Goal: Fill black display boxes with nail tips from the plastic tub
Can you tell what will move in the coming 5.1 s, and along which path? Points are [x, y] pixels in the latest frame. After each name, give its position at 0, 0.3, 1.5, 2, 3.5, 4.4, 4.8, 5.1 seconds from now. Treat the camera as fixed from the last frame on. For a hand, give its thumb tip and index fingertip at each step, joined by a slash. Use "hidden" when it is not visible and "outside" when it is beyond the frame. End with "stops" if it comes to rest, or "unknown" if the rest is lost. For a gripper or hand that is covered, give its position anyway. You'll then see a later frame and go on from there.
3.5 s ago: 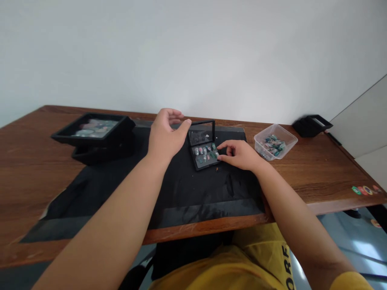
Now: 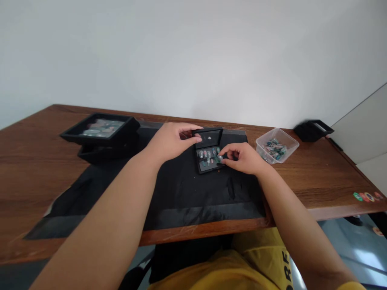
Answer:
left hand: [201, 138]/[204, 131] [201, 137]/[203, 131] [200, 137]/[202, 131] [200, 138]/[202, 131] [200, 138]/[202, 132] [206, 139]/[205, 124] [230, 162]/[233, 146] [231, 156]/[232, 145]
right hand: [223, 160]/[220, 158] [221, 159]/[216, 157] [217, 162]/[210, 160] [214, 163]/[208, 161] [212, 163]/[211, 162] [244, 151]/[245, 151] [241, 148]/[241, 149] [239, 148]/[241, 150]

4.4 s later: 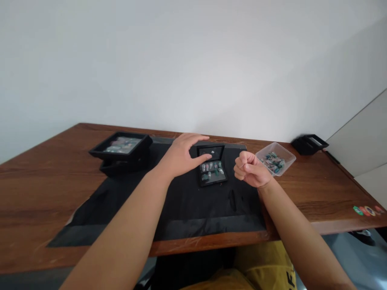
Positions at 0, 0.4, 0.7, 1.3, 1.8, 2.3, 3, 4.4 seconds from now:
pale pink nail tip: hidden hidden hidden [231, 168] [230, 166] [231, 169] [218, 200] [234, 174]
left hand: [210, 154]/[209, 140] [231, 176]/[234, 161] [232, 170]/[233, 160] [234, 173]/[235, 164] [233, 171]/[236, 165] [235, 172]/[236, 168] [232, 167]/[230, 165] [231, 182]/[231, 167]
right hand: [243, 167]/[245, 165] [240, 163]/[240, 163] [239, 163]/[241, 165] [232, 168]/[232, 168] [232, 165]/[230, 166] [231, 168]/[231, 168] [231, 170]/[233, 170] [232, 178]/[235, 174]

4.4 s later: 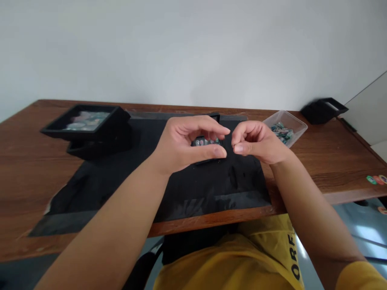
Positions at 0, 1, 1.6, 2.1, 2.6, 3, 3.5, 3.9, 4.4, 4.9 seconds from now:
pale pink nail tip: [234, 147] [236, 144] [235, 144] [236, 147] [200, 117] [221, 136] [226, 139] [224, 138] [220, 138] [226, 133]
left hand: [229, 158]/[229, 138] [233, 146]/[240, 140] [235, 150]/[242, 141] [239, 151]/[243, 144] [198, 118]/[201, 113] [222, 141]/[232, 135] [230, 145]/[235, 144] [224, 140]/[237, 137] [228, 139]/[231, 138] [225, 135]/[232, 132]
right hand: [231, 153]/[235, 148] [234, 139]/[235, 147] [232, 142]/[232, 149] [229, 146]/[228, 151] [237, 114]/[242, 122] [228, 115]/[232, 128] [245, 101]/[230, 141] [235, 109]/[215, 135] [238, 108]/[220, 139] [253, 107]/[227, 138]

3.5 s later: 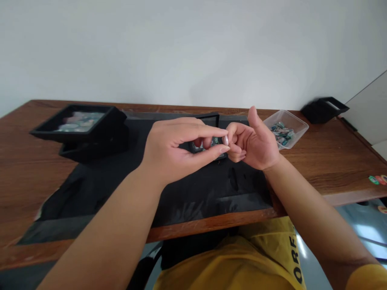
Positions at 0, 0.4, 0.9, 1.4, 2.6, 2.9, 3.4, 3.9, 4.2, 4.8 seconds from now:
left hand: [230, 146]/[236, 146] [224, 141]/[238, 138] [228, 140]/[232, 138] [225, 135]/[233, 132] [225, 137]/[241, 138] [224, 136]/[239, 132] [223, 137]/[239, 127] [219, 133]/[235, 125] [223, 132]/[236, 125] [225, 129]/[227, 120]
right hand: [246, 100]/[230, 142] [235, 108]/[214, 136] [239, 107]/[220, 140] [254, 106]/[227, 139] [230, 134]/[226, 142] [222, 134]/[227, 141] [212, 134]/[226, 140] [214, 133]/[221, 137] [219, 131]/[223, 137] [231, 126]/[226, 137]

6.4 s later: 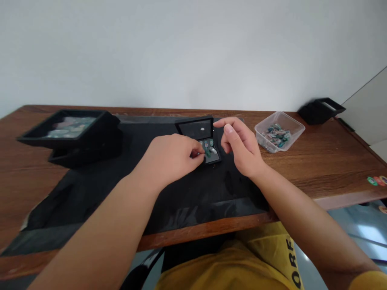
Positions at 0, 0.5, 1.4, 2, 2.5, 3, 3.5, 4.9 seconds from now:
small black hinged display box: [203, 143] [203, 143] [203, 143] [199, 145] [198, 143] [197, 144] [197, 144] [200, 157]
left hand: [200, 154]/[201, 159] [207, 155]/[210, 147] [183, 129]/[150, 145] [189, 129]/[183, 122] [189, 129]/[183, 130] [189, 129]/[182, 132] [190, 129]/[185, 130] [205, 151]/[199, 147]
right hand: [225, 124]/[214, 128] [226, 124]/[218, 125] [213, 142]/[216, 146] [204, 150]/[207, 152] [180, 178]/[199, 163] [181, 174]/[202, 166] [186, 170]/[200, 165] [212, 135]/[210, 135]

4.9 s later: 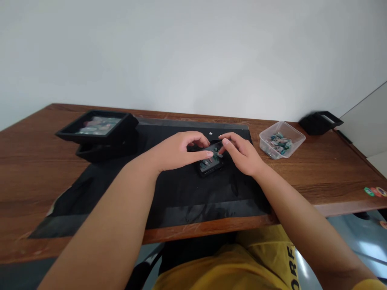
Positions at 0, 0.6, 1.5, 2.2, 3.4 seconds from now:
left hand: [214, 154]/[208, 150] [212, 151]/[205, 150] [209, 148]/[202, 150] [211, 154]/[201, 155] [210, 171]/[205, 133]
right hand: [221, 140]/[218, 140] [217, 147]/[214, 138] [221, 144]/[212, 133] [219, 142]/[217, 147] [216, 160]/[222, 157]

